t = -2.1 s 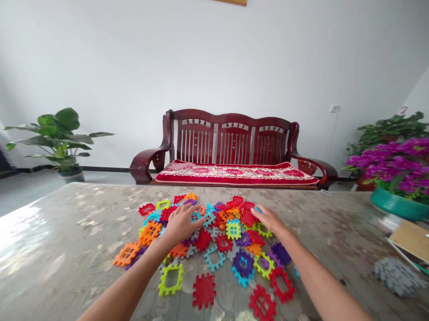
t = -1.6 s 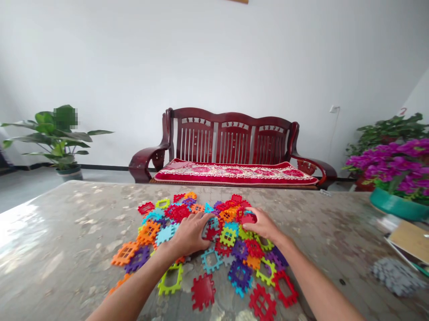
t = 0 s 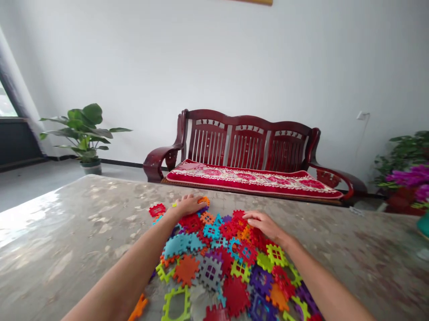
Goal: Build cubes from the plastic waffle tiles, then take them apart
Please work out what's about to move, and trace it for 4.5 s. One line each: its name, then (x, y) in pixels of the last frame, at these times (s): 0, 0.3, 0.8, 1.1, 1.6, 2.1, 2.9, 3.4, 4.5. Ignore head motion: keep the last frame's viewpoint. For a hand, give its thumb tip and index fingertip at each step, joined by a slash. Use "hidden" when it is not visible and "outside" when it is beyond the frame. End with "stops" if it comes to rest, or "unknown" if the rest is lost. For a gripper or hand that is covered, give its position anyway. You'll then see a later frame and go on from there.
pile of colorful plastic waffle tiles: (221, 259) (222, 263) (218, 263) (217, 262) (217, 262) (220, 268) (219, 265) (220, 262) (222, 265)
left hand: (206, 203)/(203, 198) (216, 217)/(216, 208) (211, 305)/(226, 246) (222, 279)/(229, 237) (237, 257)/(241, 227) (245, 230)/(248, 222) outside/(270, 271) (262, 278)/(272, 251) outside
right hand: (249, 221)/(243, 220) (259, 231)/(255, 222) (239, 228)/(239, 220) (238, 226)/(238, 221) (243, 220)/(240, 223) (261, 211)/(254, 213) (272, 241)/(271, 236) (264, 230)/(259, 238) (335, 291)/(327, 271)

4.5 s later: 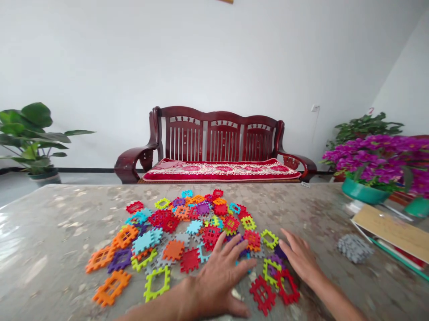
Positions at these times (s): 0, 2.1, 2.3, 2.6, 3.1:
pile of colorful plastic waffle tiles: (198, 241) (194, 231) stops
left hand: (246, 317)/(257, 261) (141, 223)/(140, 208) unknown
right hand: (280, 240)/(277, 229) (247, 207)/(246, 202) (239, 205)/(238, 201) (232, 209)/(228, 205) (233, 200)/(233, 197)

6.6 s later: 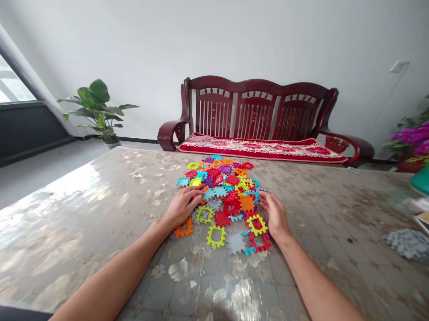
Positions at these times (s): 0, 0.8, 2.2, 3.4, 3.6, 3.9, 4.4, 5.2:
left hand: (201, 196)/(205, 195) (198, 198)/(203, 197) (198, 198)/(203, 197) (203, 209)/(209, 197) (204, 209)/(210, 197) (207, 215)/(213, 200) (217, 262)/(228, 218) (236, 239)/(242, 220)
right hand: (267, 195)/(261, 194) (265, 194)/(259, 194) (265, 194)/(258, 193) (265, 193)/(258, 193) (265, 193)/(258, 193) (265, 193)/(259, 192) (268, 193)/(263, 190) (252, 239)/(252, 206)

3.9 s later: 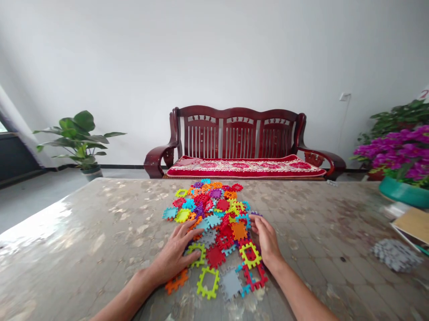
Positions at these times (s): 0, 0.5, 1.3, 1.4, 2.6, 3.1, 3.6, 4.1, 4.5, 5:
pile of colorful plastic waffle tiles: (215, 230) (214, 227) (214, 226) (214, 225) (214, 217) (205, 222) (195, 231) (185, 232) (166, 228) (158, 228)
left hand: (197, 250)/(204, 232) (210, 313)/(220, 251) (231, 277)/(235, 252) (229, 270)/(233, 255) (212, 184)/(210, 180) (196, 190)/(195, 193) (205, 237)/(209, 215) (211, 301)/(227, 261) (161, 291)/(189, 263) outside/(171, 289)
right hand: (255, 218)/(250, 217) (258, 218)/(254, 214) (248, 275)/(245, 234) (247, 266)/(245, 234) (229, 187)/(232, 185) (215, 192)/(215, 192) (248, 198)/(246, 195) (231, 218)/(230, 212) (209, 224)/(210, 215) (228, 202)/(229, 196)

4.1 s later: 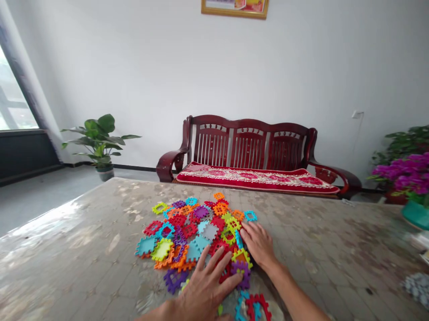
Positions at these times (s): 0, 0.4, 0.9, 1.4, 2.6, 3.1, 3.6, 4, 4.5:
pile of colorful plastic waffle tiles: (200, 241) (182, 235) (176, 233) (176, 230) (154, 233) (140, 236) (141, 236) (143, 234) (145, 227)
left hand: (224, 320)/(242, 277) (174, 302)/(204, 275) outside/(187, 301) (143, 288)/(164, 264) (221, 238)/(222, 226) (205, 246)/(206, 227) outside/(246, 287) (194, 281)/(203, 247) (227, 204)/(223, 196)
right hand: (243, 231)/(242, 224) (221, 234)/(221, 225) (241, 213)/(241, 206) (215, 219)/(216, 214) (252, 223)/(246, 221) stops

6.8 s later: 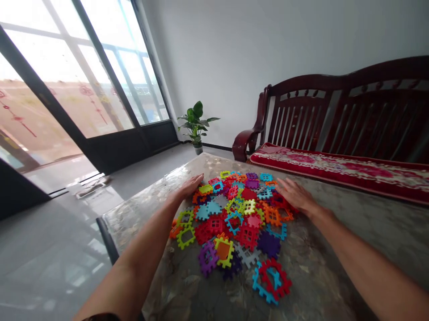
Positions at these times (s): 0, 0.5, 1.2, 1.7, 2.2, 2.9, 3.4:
pile of colorful plastic waffle tiles: (231, 218) (239, 223) (244, 225) (235, 226) (249, 240) (248, 238) (254, 243)
left hand: (202, 176)/(203, 175) (220, 172)/(220, 171) (250, 183)/(251, 187) (212, 188)/(215, 184) (227, 180)/(230, 177) (224, 189)/(227, 184) (245, 197)/(246, 189)
right hand: (275, 187)/(277, 180) (281, 192)/(277, 191) (295, 191)/(288, 195) (262, 189)/(261, 185) (277, 194)/(275, 189) (291, 204)/(289, 195) (295, 220)/(291, 207)

